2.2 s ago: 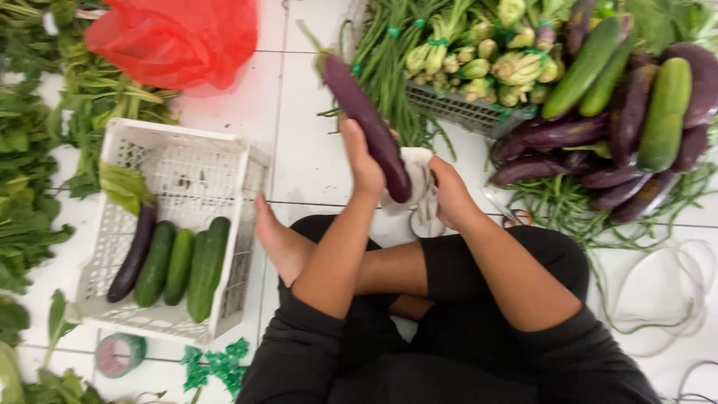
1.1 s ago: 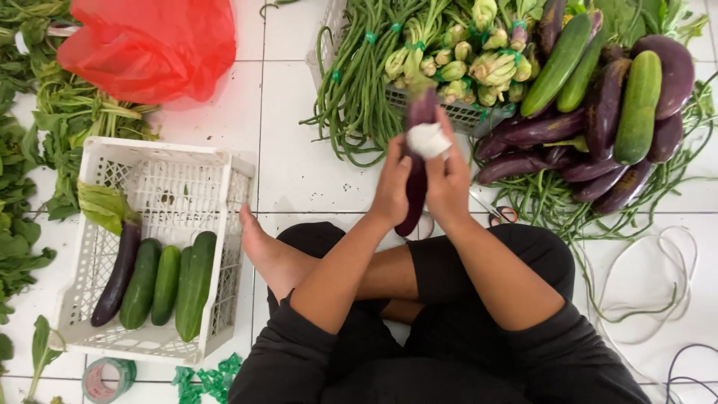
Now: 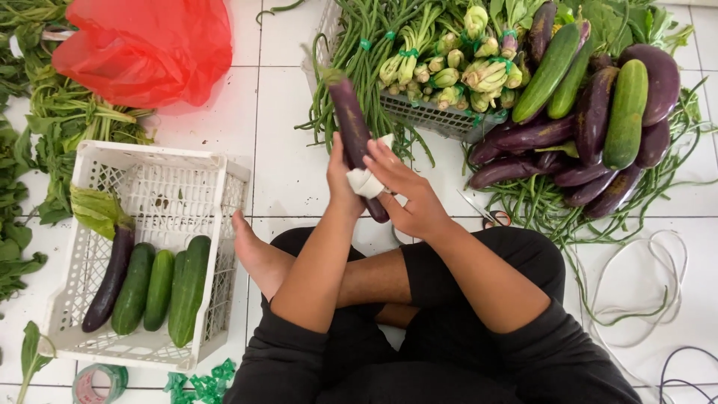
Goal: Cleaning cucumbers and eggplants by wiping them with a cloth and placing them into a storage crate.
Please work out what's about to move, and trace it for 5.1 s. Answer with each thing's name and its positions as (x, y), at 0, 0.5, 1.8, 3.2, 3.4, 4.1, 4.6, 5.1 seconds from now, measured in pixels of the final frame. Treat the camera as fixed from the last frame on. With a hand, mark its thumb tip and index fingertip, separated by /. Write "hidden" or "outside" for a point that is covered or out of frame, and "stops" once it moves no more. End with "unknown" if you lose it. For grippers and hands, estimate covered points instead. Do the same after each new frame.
long purple eggplant: (356, 143) (421, 174) (324, 125) (431, 165) (429, 160) (322, 126) (327, 130) (346, 126)
white cloth: (366, 180) (429, 141) (359, 190) (465, 119) (459, 118) (368, 184) (389, 195) (399, 198)
left hand: (332, 136)/(358, 132) (412, 154)/(419, 137) (304, 125)/(317, 106) (407, 167)/(425, 143) (407, 163)/(422, 136) (295, 136)/(324, 125) (318, 148)/(320, 124) (335, 146)/(339, 115)
right hand: (372, 189)/(365, 158) (428, 133)/(469, 93) (364, 211)/(351, 175) (454, 121)/(478, 119) (454, 120)/(471, 126) (379, 204)/(375, 192) (400, 171)/(382, 169) (413, 159)/(390, 157)

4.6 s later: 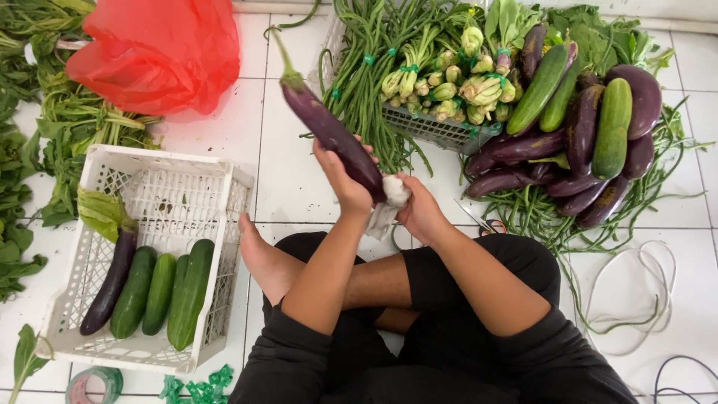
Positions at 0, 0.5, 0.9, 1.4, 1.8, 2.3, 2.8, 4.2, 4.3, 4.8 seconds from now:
long purple eggplant: (332, 135) (351, 131) (397, 142) (390, 133) (343, 127) (390, 124) (332, 133) (388, 147) (399, 145) (425, 170)
white cloth: (389, 200) (400, 203) (417, 184) (412, 161) (396, 177) (396, 149) (395, 186) (423, 147) (401, 168) (450, 156)
left hand: (323, 151)/(326, 129) (340, 149)/(345, 121) (392, 163)/(396, 133) (385, 162)/(383, 132) (335, 138)/(328, 117) (380, 160)/(380, 134) (344, 144)/(325, 124) (356, 159)/(398, 150) (376, 162)/(401, 143) (410, 169)/(431, 169)
right hand: (401, 177)/(383, 175) (414, 165)/(392, 163) (419, 189)/(425, 163) (413, 162)/(402, 158) (403, 173)/(402, 177) (407, 167)/(386, 161) (409, 159)/(388, 156) (437, 152)/(447, 145) (414, 154)/(428, 155) (463, 138)/(469, 123)

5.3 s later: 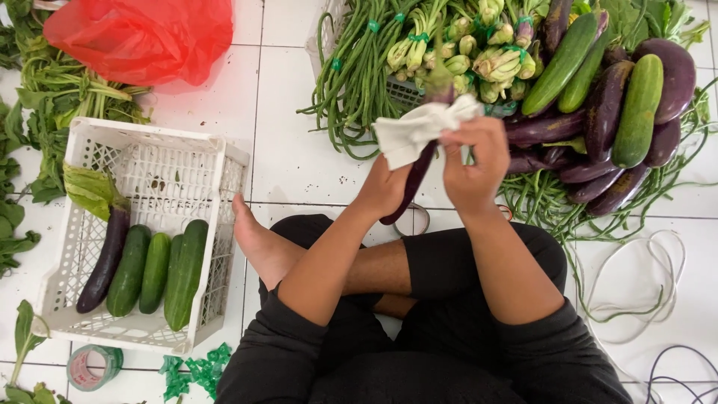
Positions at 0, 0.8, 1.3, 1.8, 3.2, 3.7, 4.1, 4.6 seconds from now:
long purple eggplant: (422, 159) (378, 125) (324, 119) (372, 122) (333, 106) (433, 175) (364, 106) (447, 179)
white cloth: (421, 127) (384, 206) (397, 158) (386, 211) (368, 166) (453, 128) (370, 176) (484, 121)
left hand: (394, 146)/(413, 143) (361, 147)/(383, 124) (298, 132)/(357, 122) (352, 137)/(383, 121) (329, 110)/(334, 104) (427, 154)/(432, 139) (361, 118)/(355, 104) (433, 172)/(444, 147)
right hand: (445, 128)/(443, 140) (401, 155)/(374, 164) (426, 141)/(411, 184) (388, 160)/(374, 181) (365, 191)/(368, 180) (440, 126)/(449, 122) (362, 202)/(367, 188) (475, 112)/(491, 106)

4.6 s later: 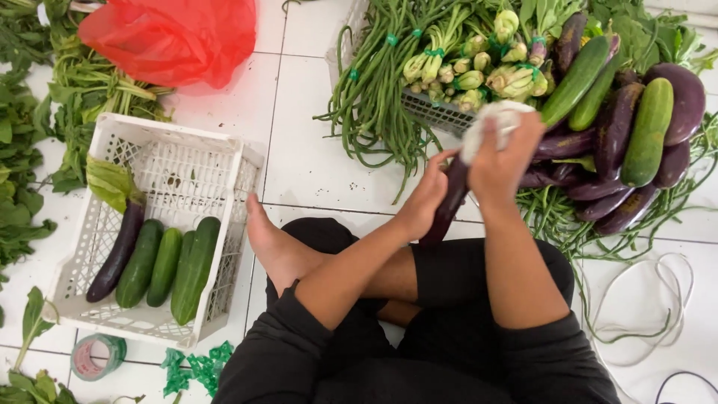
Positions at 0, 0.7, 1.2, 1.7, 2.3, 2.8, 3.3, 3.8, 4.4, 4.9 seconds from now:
long purple eggplant: (454, 182) (347, 126) (396, 165) (428, 173) (401, 140) (359, 135) (357, 128) (439, 171) (334, 132) (380, 134)
white cloth: (494, 126) (419, 175) (438, 187) (414, 183) (411, 164) (394, 189) (405, 190) (473, 142) (382, 192) (405, 219)
left hand: (441, 174)/(453, 152) (359, 136)/(332, 114) (435, 199)/(393, 144) (404, 175)/(418, 148) (388, 162)/(399, 141) (332, 149)/(355, 123) (350, 143)/(362, 114) (426, 179)/(436, 149) (314, 144)/(349, 132) (375, 142)/(381, 121)
right hand: (485, 117)/(501, 112) (421, 174)/(426, 157) (450, 180)/(431, 197) (423, 191)/(420, 158) (397, 185)/(385, 155) (389, 190)/(402, 162) (403, 191)/(406, 168) (456, 156)/(488, 124) (381, 202)/(379, 163) (411, 179)/(390, 190)

